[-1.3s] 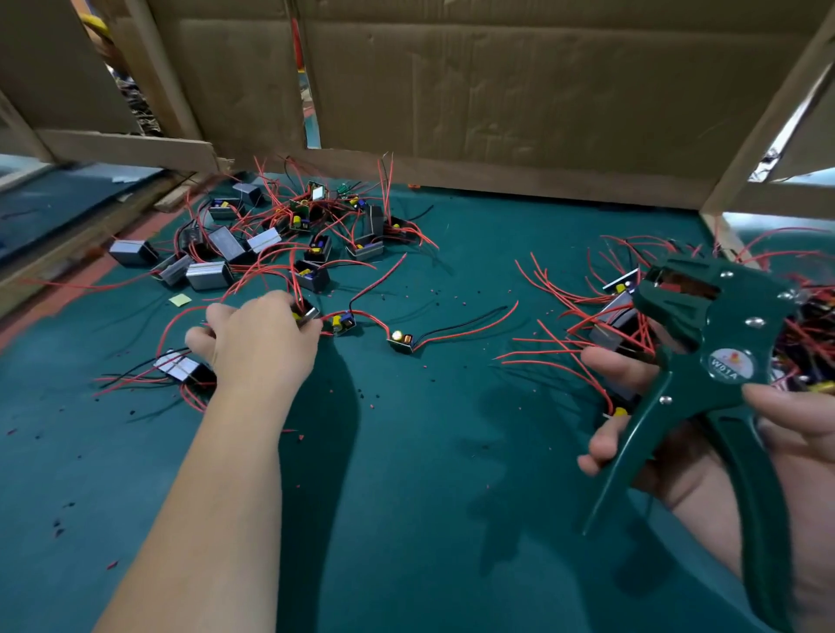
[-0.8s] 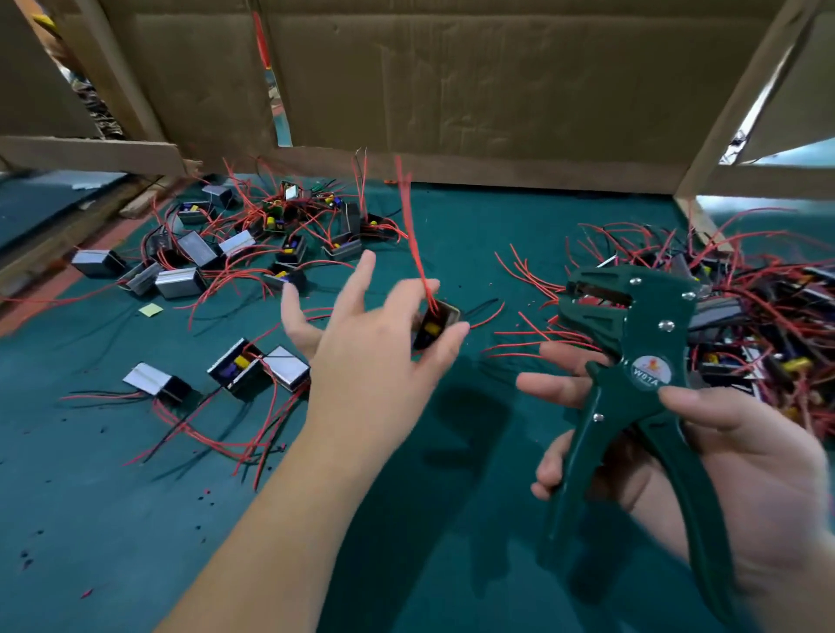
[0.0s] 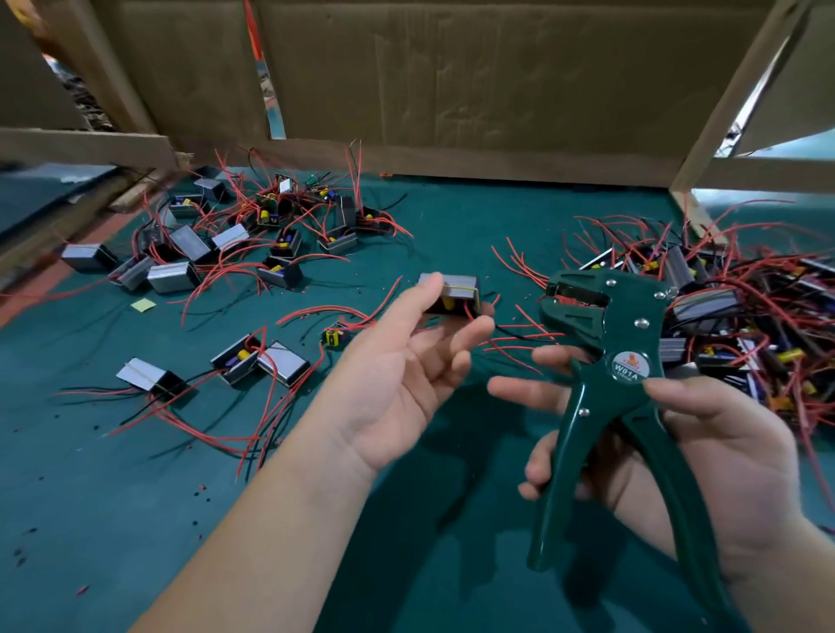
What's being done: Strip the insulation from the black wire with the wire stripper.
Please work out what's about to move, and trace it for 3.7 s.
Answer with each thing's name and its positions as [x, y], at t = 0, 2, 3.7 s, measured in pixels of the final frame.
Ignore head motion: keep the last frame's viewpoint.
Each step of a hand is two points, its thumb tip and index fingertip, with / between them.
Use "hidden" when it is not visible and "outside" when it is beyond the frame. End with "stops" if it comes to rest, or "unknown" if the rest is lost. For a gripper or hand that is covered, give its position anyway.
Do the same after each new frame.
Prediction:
black module with wires: [454, 295] hidden [445, 406]

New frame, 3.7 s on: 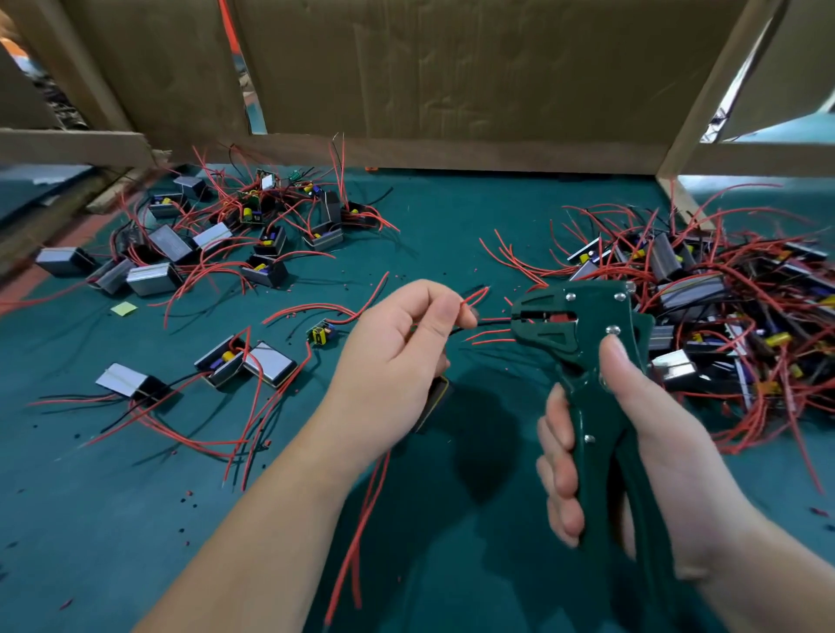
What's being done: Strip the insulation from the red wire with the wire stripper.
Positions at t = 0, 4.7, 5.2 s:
black module with wires: [222, 362] [222, 362] [243, 343]
left hand: [455, 294]/[480, 327] [198, 169]/[219, 140] [255, 368]/[286, 329]

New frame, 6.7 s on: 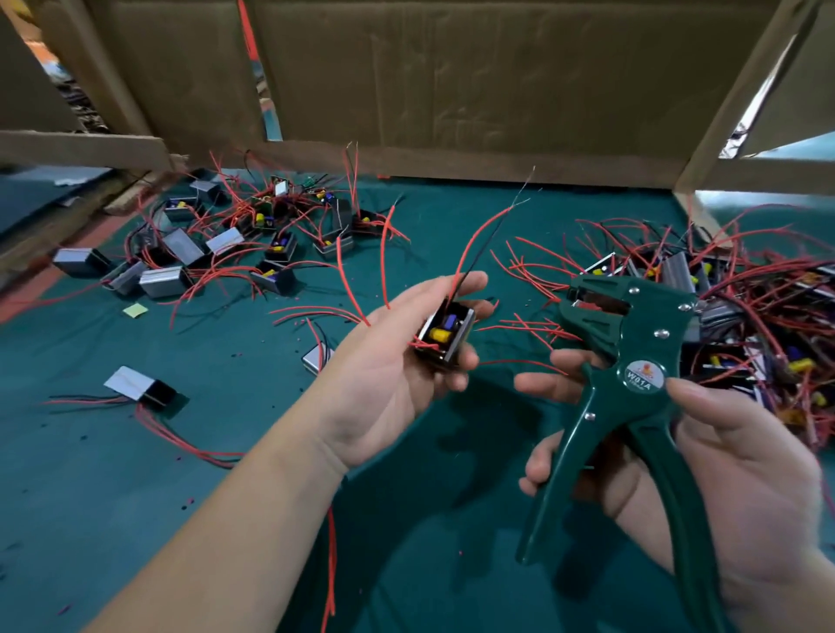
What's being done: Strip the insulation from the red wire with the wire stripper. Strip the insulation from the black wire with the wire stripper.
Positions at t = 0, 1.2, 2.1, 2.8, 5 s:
green wire stripper: [633, 389] [622, 419] [637, 429] [627, 434] hidden
black module with wires: [444, 333] [413, 359] [408, 360] [415, 362] hidden
left hand: [450, 289]/[497, 283] [472, 340]/[465, 341] [441, 325]/[464, 328] [449, 328]/[466, 333] unknown
right hand: [617, 366]/[527, 362] [637, 424]/[519, 432] [664, 462]/[561, 457] [641, 439]/[553, 472] unknown

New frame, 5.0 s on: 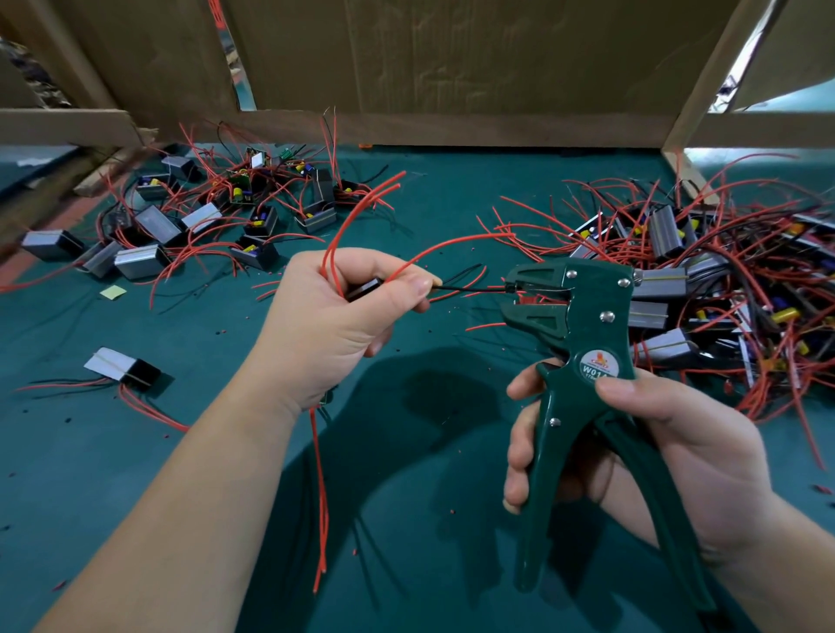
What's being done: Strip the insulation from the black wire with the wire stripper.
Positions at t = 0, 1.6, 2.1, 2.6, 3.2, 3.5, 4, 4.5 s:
green wire stripper: hidden hidden [604, 355] [613, 356] [580, 378] [580, 384] [581, 387] [596, 388]

